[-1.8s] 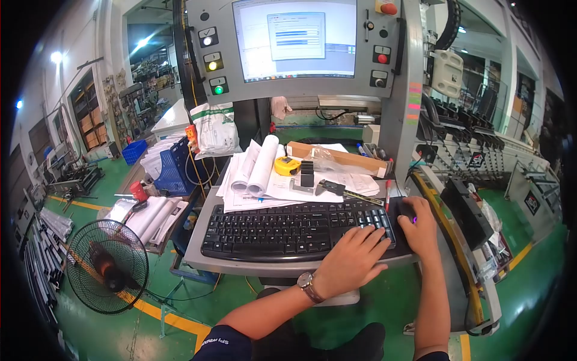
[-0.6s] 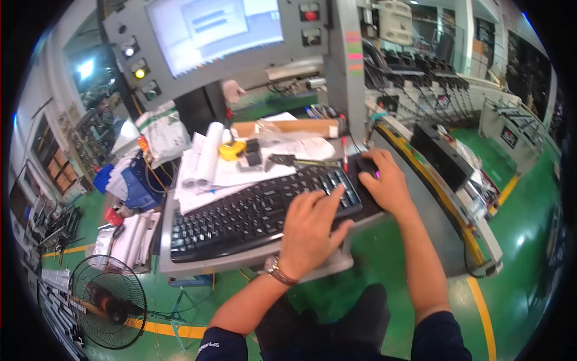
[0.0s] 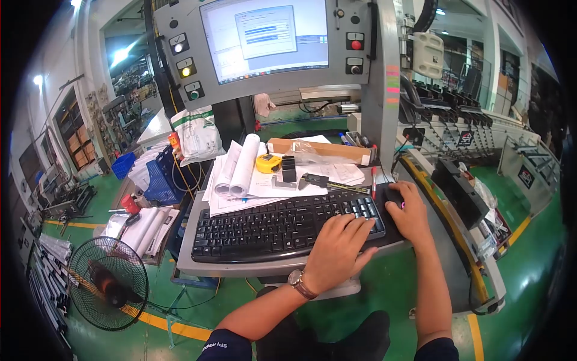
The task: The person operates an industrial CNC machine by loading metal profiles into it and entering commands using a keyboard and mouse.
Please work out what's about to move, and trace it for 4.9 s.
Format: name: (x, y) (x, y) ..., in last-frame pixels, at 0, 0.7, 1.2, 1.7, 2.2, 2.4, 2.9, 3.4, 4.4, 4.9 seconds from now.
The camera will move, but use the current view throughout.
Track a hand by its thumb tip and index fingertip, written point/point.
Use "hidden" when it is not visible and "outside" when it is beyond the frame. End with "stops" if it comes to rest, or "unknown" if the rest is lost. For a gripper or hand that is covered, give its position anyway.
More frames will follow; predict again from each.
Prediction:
left hand: (373, 251)/(372, 221) (372, 251)/(370, 223) (371, 262)/(375, 246) (337, 266)/(338, 255) (209, 212)/(204, 204) (210, 214)/(203, 206) (211, 223)/(201, 205) (212, 223)/(202, 206) (214, 226)/(203, 207) (215, 227)/(204, 207)
right hand: (392, 204)/(394, 186) (387, 204)/(390, 187) (391, 197)/(394, 183) (372, 211)/(367, 203) (372, 214)/(368, 205) (387, 199)/(388, 184) (386, 205)/(388, 186) stops

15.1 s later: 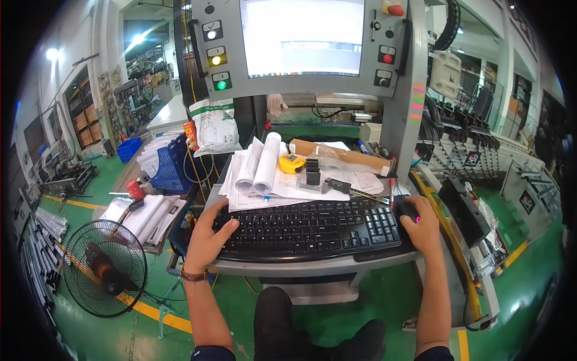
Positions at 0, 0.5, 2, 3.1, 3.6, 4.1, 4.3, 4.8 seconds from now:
right hand: (408, 217)/(410, 200) (407, 217)/(410, 200) (374, 225)/(371, 220) (400, 214)/(407, 198) (398, 213)/(405, 197) (396, 213)/(404, 198) (398, 213)/(404, 198) (402, 214)/(407, 201)

